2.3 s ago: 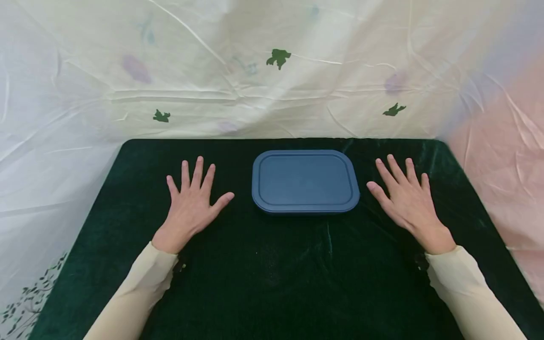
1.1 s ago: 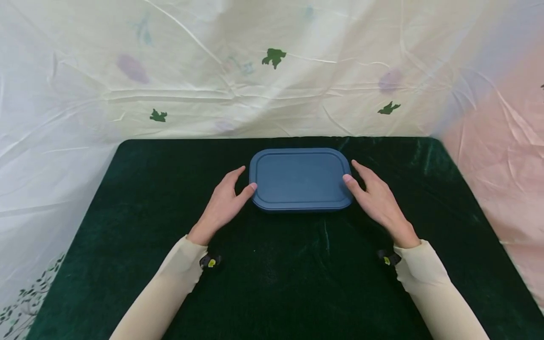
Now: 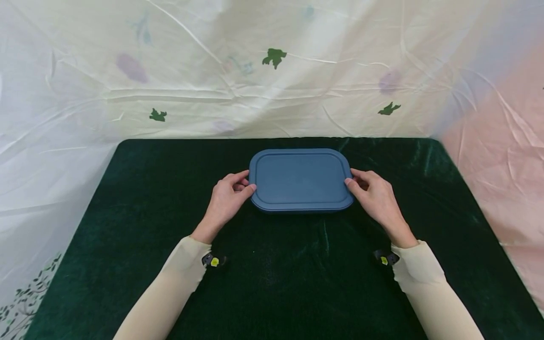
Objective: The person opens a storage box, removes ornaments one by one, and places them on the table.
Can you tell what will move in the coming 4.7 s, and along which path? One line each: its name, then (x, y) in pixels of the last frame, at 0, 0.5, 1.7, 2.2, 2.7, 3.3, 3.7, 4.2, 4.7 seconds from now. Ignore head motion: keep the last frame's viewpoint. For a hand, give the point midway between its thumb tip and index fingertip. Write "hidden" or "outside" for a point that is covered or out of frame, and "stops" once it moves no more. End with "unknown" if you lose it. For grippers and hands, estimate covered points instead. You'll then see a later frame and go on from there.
blue box lid: (301, 179) (303, 178) (284, 177) (259, 180) (238, 181) (206, 185) (187, 190) (174, 201) (177, 210)
left hand: (253, 178) (254, 176) (228, 174) (204, 176) (181, 177) (150, 181) (135, 186) (125, 200) (131, 209)
right hand: (349, 174) (351, 173) (341, 175) (319, 180) (297, 181) (262, 187) (243, 193) (224, 203) (225, 212)

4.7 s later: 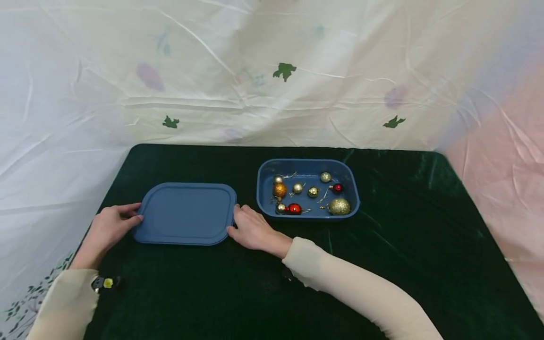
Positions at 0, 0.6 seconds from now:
left hand: (141, 211) (156, 193)

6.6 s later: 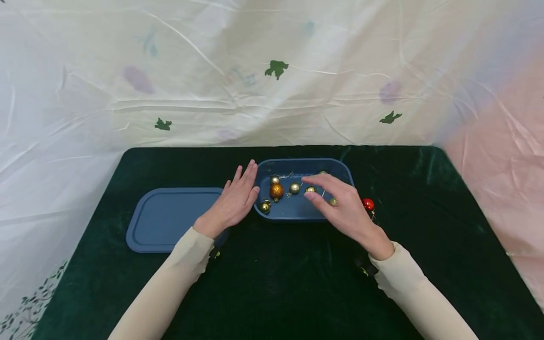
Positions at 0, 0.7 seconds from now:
right hand: (306, 188) (269, 204)

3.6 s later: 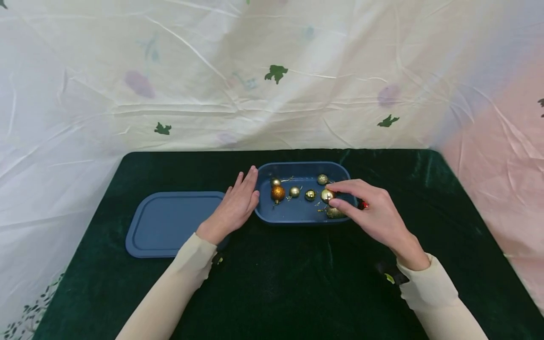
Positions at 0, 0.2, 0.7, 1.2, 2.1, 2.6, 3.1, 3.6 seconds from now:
small shiny gold ball ornament: (327, 195) (341, 195) (369, 194) (384, 196) (382, 204) (381, 206) (382, 205) hidden
right hand: (332, 197) (346, 196) (374, 195) (388, 197) (384, 202) (383, 204) (391, 189) (372, 183)

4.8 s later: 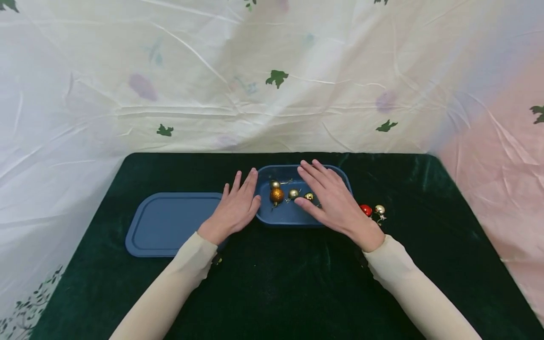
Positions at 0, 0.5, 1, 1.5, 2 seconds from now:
right hand: (298, 185) (281, 187) (275, 190) (275, 194) (276, 197)

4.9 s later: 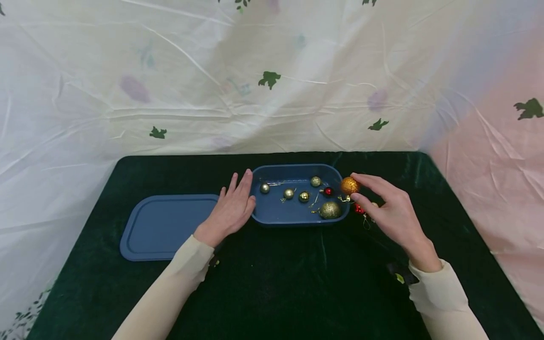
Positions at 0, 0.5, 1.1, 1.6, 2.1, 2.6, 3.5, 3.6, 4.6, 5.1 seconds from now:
orange glitter ball ornament: (349, 186) (365, 188) (382, 191) (393, 195) (391, 200) (386, 205) stops
right hand: (353, 187) (369, 188) (386, 190) (396, 194) (394, 198) (388, 204) (389, 193) (387, 192) (329, 189) (299, 188)

